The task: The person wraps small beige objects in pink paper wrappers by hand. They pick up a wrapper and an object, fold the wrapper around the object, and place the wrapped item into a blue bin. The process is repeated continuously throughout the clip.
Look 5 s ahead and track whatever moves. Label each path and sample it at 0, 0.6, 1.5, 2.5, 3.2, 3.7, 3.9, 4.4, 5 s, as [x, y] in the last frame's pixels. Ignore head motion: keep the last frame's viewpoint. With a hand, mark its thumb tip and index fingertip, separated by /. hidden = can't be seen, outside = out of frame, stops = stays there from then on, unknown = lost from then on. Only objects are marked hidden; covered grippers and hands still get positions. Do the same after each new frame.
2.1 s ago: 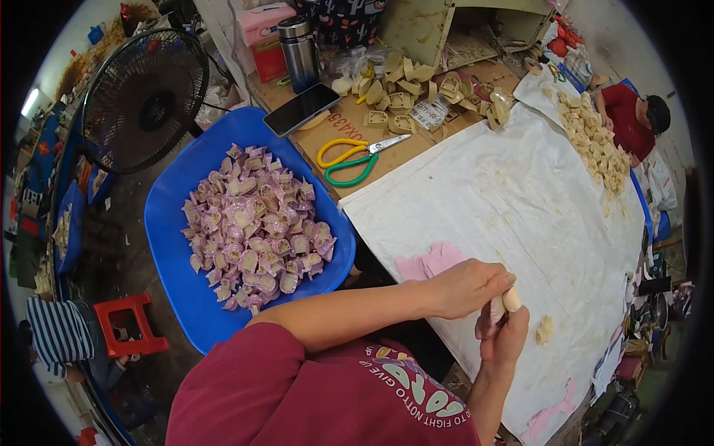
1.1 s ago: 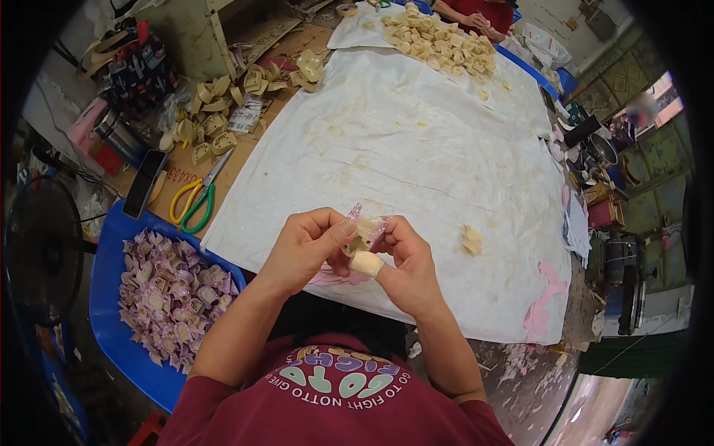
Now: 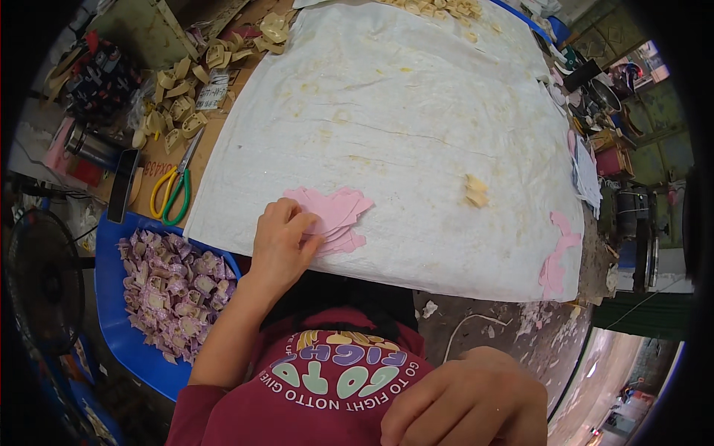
beige plastic heel piece: [476, 186] [476, 186] [476, 186] [475, 192] [338, 197] [328, 184] [308, 196] [329, 215] [338, 219]
curved pink wrapper: hidden hidden hidden [316, 177] [322, 153] [314, 145] [308, 150] [318, 161] [315, 181]
left hand: [317, 239]/[313, 217] [314, 229]/[312, 221] [289, 220]/[289, 183] [292, 160]/[315, 148] [301, 164]/[332, 169] [302, 156]/[318, 147] [291, 149]/[316, 165] [302, 156]/[334, 178] [295, 172]/[322, 159]
right hand: outside [328, 235]/[324, 205] [321, 226]/[317, 209] [469, 198]/[480, 179] [329, 216]/[352, 169] [326, 196]/[339, 159] [342, 199]/[342, 173] [383, 217]/[402, 179] [352, 224]/[358, 194]

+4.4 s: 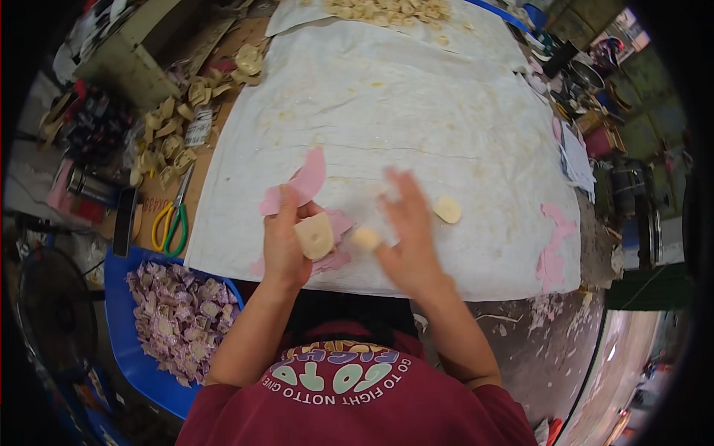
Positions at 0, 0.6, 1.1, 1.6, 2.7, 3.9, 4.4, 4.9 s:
beige plastic heel piece: [315, 235] [312, 240] [315, 244] [320, 233] [335, 236] [331, 261] [337, 228] [341, 241]
curved pink wrapper: [299, 186] [296, 206] [284, 219] [304, 219] [321, 244] [349, 242] [347, 251] [345, 259]
left hand: [284, 183]/[316, 200] [276, 200]/[301, 185] [274, 220]/[308, 197] [294, 219]/[317, 209] [319, 226]/[336, 203] [320, 275]/[325, 264] [332, 241]/[337, 236] [339, 236]/[333, 228]
right hand: [367, 232]/[382, 194] [331, 243]/[330, 216] [334, 246]/[328, 225] [346, 245]/[347, 231] [341, 247]/[346, 234] [383, 242]/[360, 228] [361, 239]/[355, 218] [360, 239]/[351, 231]

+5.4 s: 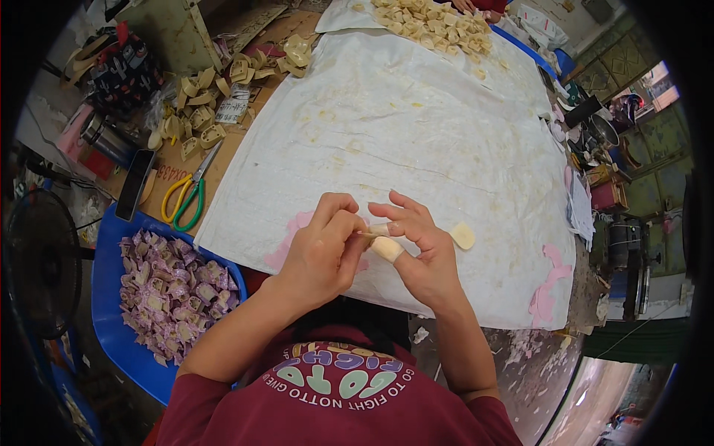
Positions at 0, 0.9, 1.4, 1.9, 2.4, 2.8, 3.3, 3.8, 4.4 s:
beige plastic heel piece: [366, 233] [357, 235] [372, 240] [359, 244] [363, 254] [372, 243] [370, 225] [364, 227] [359, 231]
curved pink wrapper: hidden hidden [360, 235] [356, 252] [360, 254] [368, 248] [366, 225] [363, 222] [351, 220]
left hand: [362, 237]/[360, 223] [351, 218]/[358, 189] [358, 236]/[353, 185] [360, 264]/[367, 186] [352, 265]/[357, 229] [371, 254]/[359, 231] [377, 234]/[352, 218] [365, 239]/[349, 213] [339, 218]/[361, 210]
right hand: [382, 242]/[379, 233] [362, 236]/[360, 205] [377, 253]/[370, 212] [381, 233]/[368, 215] [384, 238]/[370, 234] [390, 220]/[373, 215] [390, 215]/[371, 202] [365, 227]/[363, 209] [358, 248]/[360, 209]

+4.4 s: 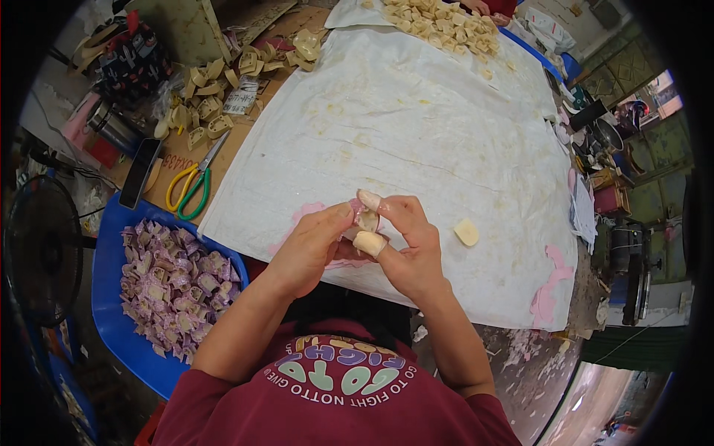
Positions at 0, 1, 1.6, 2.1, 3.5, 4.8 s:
beige plastic heel piece: [466, 232] [466, 232] [466, 232] hidden hidden [373, 253]
curved pink wrapper: hidden hidden [323, 221] [410, 218] [404, 207] [350, 217]
curved pink wrapper: hidden hidden hidden [415, 216] [432, 210] [432, 210]
left hand: [347, 207]/[369, 200] [326, 225]/[339, 199] [220, 259]/[195, 232] [304, 248]/[306, 231] [410, 185]/[398, 186] [331, 216]/[363, 198]
right hand: [364, 238]/[368, 199] [339, 257]/[341, 211] [338, 247]/[337, 225] [434, 227]/[438, 210] [462, 231]/[474, 212] [380, 260]/[402, 237]

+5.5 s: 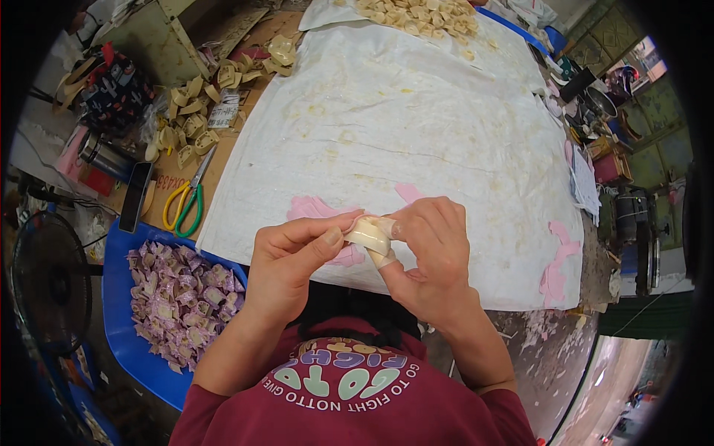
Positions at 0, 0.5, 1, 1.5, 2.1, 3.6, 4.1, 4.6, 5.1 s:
beige plastic heel piece: [369, 234] [375, 249] [373, 230] [366, 238] [367, 270] [354, 246] [355, 247] [361, 234] [349, 235]
curved pink wrapper: [358, 222] [358, 228] [357, 234] [351, 224] [387, 245] [369, 241] [354, 263] [350, 243] [345, 223]
left hand: [338, 236]/[353, 221] [356, 250]/[358, 189] [351, 218]/[365, 208] [346, 227]/[351, 225] [352, 282]/[352, 276] [355, 240]/[349, 228] [358, 236]/[349, 228] [365, 233]/[358, 214] [322, 217]/[341, 185]
right hand: [388, 250]/[393, 236] [394, 261]/[396, 246] [374, 242]/[380, 232] [363, 251]/[374, 243] [408, 261]/[395, 207] [393, 239]/[374, 225] [375, 238]/[372, 230] [380, 230]/[382, 225] [360, 240]/[364, 188]

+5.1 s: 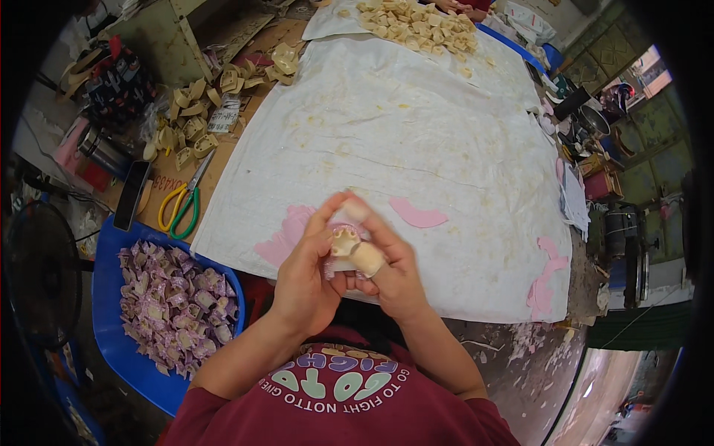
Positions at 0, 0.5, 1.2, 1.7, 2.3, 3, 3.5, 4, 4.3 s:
beige plastic heel piece: [345, 245] [339, 232] [360, 240] [362, 261] [357, 252] [358, 229] [351, 228] [360, 261] [361, 275]
curved pink wrapper: [340, 234] [347, 237] [357, 240] [356, 245] [355, 251] [357, 226] [352, 224] [363, 254] [360, 279]
left hand: [319, 227]/[338, 197] [336, 221]/[336, 185] [359, 263]/[340, 184] [344, 266]/[380, 224] [349, 265]/[351, 235] [371, 241]/[345, 221] [346, 231]/[344, 193] [357, 252]/[371, 234] [364, 253]/[382, 243]
right hand: [355, 251]/[360, 201] [346, 248]/[340, 214] [363, 257]/[355, 215] [377, 242]/[362, 234] [376, 242]/[364, 231] [381, 219]/[369, 198] [378, 238]/[362, 234] [368, 263]/[360, 272] [370, 271]/[373, 277]

